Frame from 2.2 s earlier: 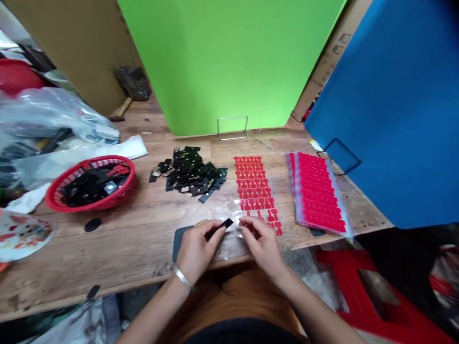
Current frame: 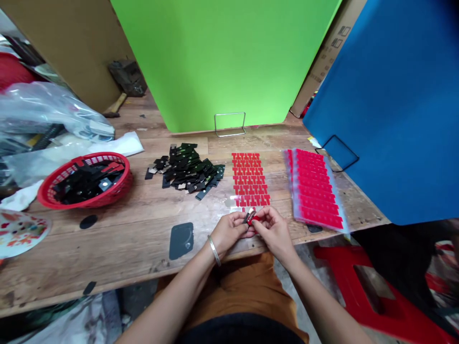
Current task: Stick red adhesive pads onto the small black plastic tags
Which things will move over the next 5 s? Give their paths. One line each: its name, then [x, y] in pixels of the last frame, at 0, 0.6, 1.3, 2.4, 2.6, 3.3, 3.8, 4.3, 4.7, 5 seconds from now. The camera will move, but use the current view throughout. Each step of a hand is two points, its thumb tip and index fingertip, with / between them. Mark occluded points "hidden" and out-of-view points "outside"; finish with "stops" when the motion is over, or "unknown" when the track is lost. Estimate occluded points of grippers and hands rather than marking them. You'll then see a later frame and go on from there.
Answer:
right hand: [253, 220]/[257, 219] [253, 219]/[256, 216] [252, 219]/[256, 216] [257, 214]/[255, 214] [257, 214]/[255, 214] [253, 213]/[262, 199] [255, 208]/[254, 216] [253, 212]/[248, 218] [244, 220]/[241, 229] [247, 221]/[243, 230]

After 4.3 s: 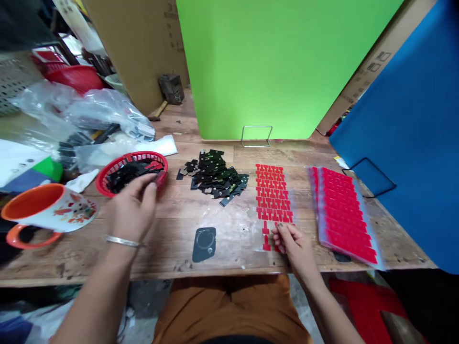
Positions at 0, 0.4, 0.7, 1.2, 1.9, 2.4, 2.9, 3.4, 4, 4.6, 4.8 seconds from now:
small black plastic tag: hidden hidden hidden [240, 227] [239, 233] [249, 226] [287, 233] [282, 229] [286, 233] stops
right hand: [281, 226]/[273, 231] [272, 234]/[267, 242] [275, 235]/[269, 244] [247, 233]/[245, 230] [246, 242]/[237, 230] [300, 237]/[295, 236] [300, 242]/[298, 241] [301, 244]/[300, 246] [293, 238]/[298, 237] [288, 238]/[291, 237] [288, 238]/[292, 237]

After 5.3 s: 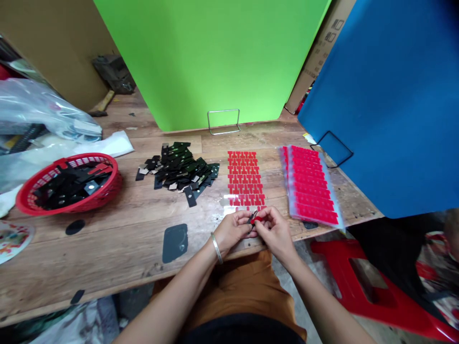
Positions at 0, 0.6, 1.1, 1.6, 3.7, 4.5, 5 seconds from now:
small black plastic tag: [190, 197] [190, 197] [190, 197] [190, 197] [190, 197] [207, 214] [208, 220]
left hand: [260, 227]/[258, 218] [260, 227]/[259, 218] [259, 222]/[257, 217] [259, 221]/[258, 217] [115, 192]/[94, 180] [200, 217]/[206, 215] [205, 224]/[209, 221]
right hand: [257, 221]/[261, 219] [257, 220]/[260, 219] [258, 221]/[258, 219] [261, 214]/[259, 215] [255, 215]/[250, 218] [251, 221]/[246, 222] [221, 227]/[209, 216]

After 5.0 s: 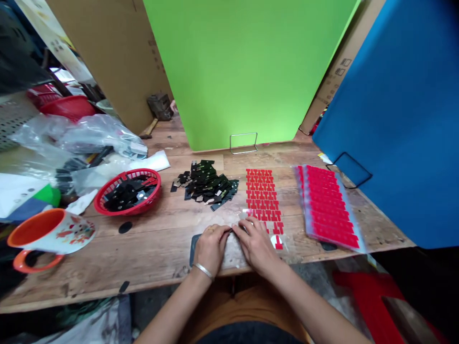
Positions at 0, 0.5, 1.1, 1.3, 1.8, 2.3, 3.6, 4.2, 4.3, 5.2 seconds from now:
small black plastic tag: [230, 229] [233, 220] [270, 215] [268, 214] [267, 215] [254, 218] [248, 220] [247, 217] [248, 219] [250, 222]
red adhesive pad: hidden hidden hidden hidden [292, 221] [262, 219] [252, 220] stops
left hand: [228, 233]/[231, 230] [235, 223]/[234, 221] [273, 216]/[270, 216] [273, 215]/[268, 215] [274, 215]/[268, 215] [259, 222]/[255, 213] [253, 227]/[252, 218] [251, 221]/[249, 217] [251, 221]/[249, 217] [253, 223]/[252, 219]
right hand: [242, 236]/[232, 225] [280, 222]/[276, 218] [285, 223]/[279, 222] [285, 223]/[280, 225] [296, 221]/[296, 220] [263, 219]/[269, 216] [251, 223]/[255, 219] [254, 221]/[252, 219] [256, 218]/[254, 218] [257, 215]/[257, 217]

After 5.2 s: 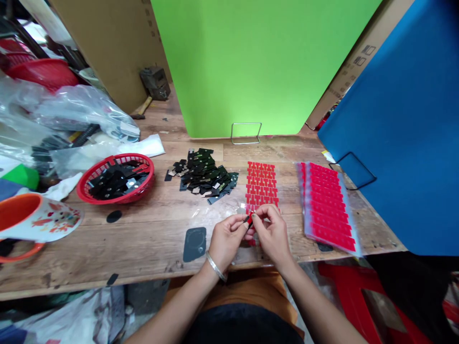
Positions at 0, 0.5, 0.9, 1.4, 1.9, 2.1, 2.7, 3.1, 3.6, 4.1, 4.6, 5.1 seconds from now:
small black plastic tag: hidden hidden hidden [211, 200] [211, 200] [204, 203] [221, 224] [222, 223] [228, 215] [235, 199] [243, 189] [242, 190]
red adhesive pad: hidden hidden hidden hidden hidden hidden hidden hidden hidden hidden [246, 204] [256, 205]
left hand: [253, 223]/[251, 218] [253, 225]/[251, 219] [242, 221]/[242, 217] [140, 184]/[136, 173] [205, 217]/[209, 218] [202, 212]/[207, 212] [217, 227]/[219, 229] [219, 226]/[220, 228] [228, 220]/[228, 220] [239, 201]/[236, 201] [246, 192]/[244, 192] [246, 196]/[245, 192]
right hand: [257, 215]/[257, 217] [253, 218]/[256, 212] [259, 211]/[251, 221] [246, 214]/[241, 221] [216, 195]/[213, 198] [214, 200]/[211, 203] [230, 230]/[220, 218] [231, 231]/[222, 218] [257, 206]/[254, 208] [251, 206]/[249, 205] [253, 208]/[250, 210] [256, 207]/[260, 206]

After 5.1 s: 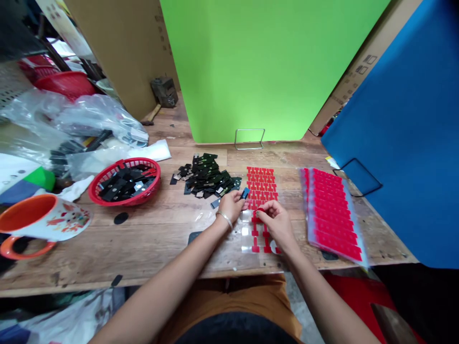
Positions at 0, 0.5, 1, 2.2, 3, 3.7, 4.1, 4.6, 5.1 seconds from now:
small black plastic tag: [245, 194] [238, 219] [238, 218] [239, 219] [238, 221] hidden hidden hidden hidden
small black plastic tag: [216, 203] [216, 203] [216, 203] [216, 203] [216, 203] [216, 203] [216, 203] [231, 219] [231, 228]
red adhesive pad: [258, 209] [244, 218] [242, 220] [241, 218] [240, 218] hidden hidden hidden hidden
left hand: [249, 200]/[248, 197] [245, 226]/[242, 213] [244, 227]/[244, 215] [244, 224]/[242, 218] [242, 225]/[241, 218] [148, 185]/[140, 175] [217, 206]/[214, 201] [221, 222]/[223, 224] [227, 230]/[230, 229]
right hand: [259, 211]/[263, 210] [245, 220]/[248, 217] [243, 220]/[247, 219] [248, 215]/[246, 216] [244, 216]/[249, 203] [247, 214]/[243, 220] [239, 217]/[236, 223] [242, 215]/[239, 212] [239, 228]/[232, 226]

